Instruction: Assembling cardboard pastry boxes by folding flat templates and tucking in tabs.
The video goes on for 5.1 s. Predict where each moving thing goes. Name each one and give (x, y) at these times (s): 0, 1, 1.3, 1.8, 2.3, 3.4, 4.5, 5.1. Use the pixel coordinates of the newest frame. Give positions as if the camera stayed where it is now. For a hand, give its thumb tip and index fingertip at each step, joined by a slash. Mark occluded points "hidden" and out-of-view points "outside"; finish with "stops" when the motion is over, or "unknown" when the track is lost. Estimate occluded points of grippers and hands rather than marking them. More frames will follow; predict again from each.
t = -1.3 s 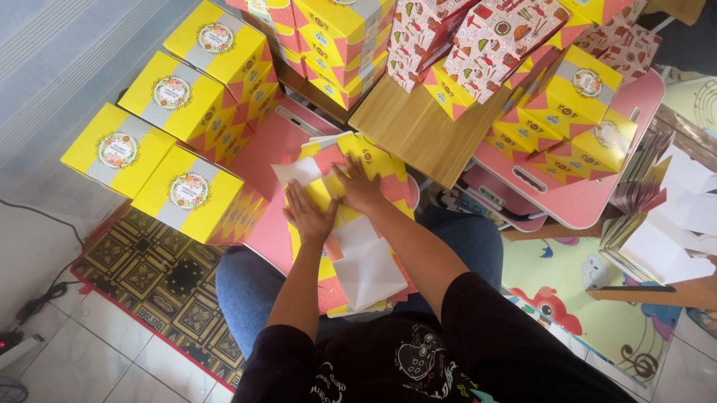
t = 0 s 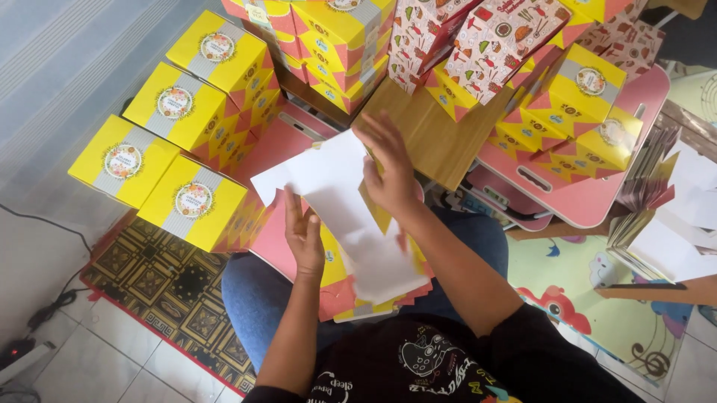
yellow and pink cardboard box template with white inside: (345, 218) (380, 252) (377, 255) (388, 258) (392, 269) (385, 273) (362, 227) (356, 205)
left hand: (316, 214)/(283, 187) (350, 213)/(343, 218) (351, 210)/(348, 214) (369, 223)/(368, 200) (385, 232)/(386, 220) (387, 226)/(388, 221) (306, 182)/(311, 188) (286, 199)/(294, 200)
right hand: (363, 154)/(351, 126) (397, 215)/(381, 196) (395, 210)/(378, 191) (398, 208)/(383, 190) (401, 217)/(396, 222) (401, 220)/(395, 217) (453, 177)/(436, 153) (425, 228)/(431, 208)

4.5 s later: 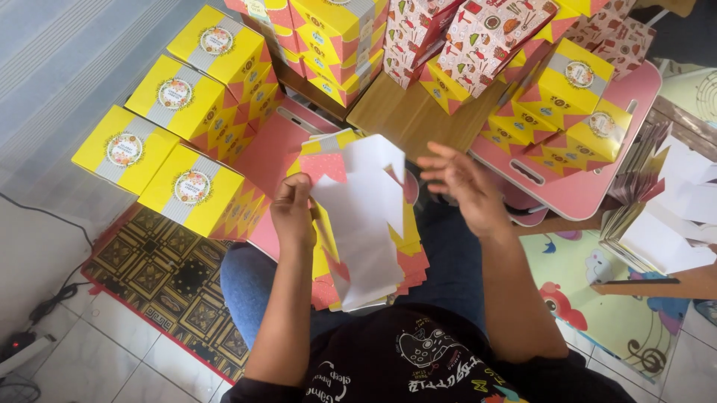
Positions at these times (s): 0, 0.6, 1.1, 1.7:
yellow and pink cardboard box template with white inside: (358, 222) (354, 200) (364, 218) (367, 223)
left hand: (302, 177)/(307, 183) (284, 196)/(292, 197) (300, 243)/(296, 237) (320, 250)/(310, 235)
right hand: (447, 168)/(431, 146) (422, 222)/(428, 202) (404, 243)/(402, 223) (394, 240)/(394, 243)

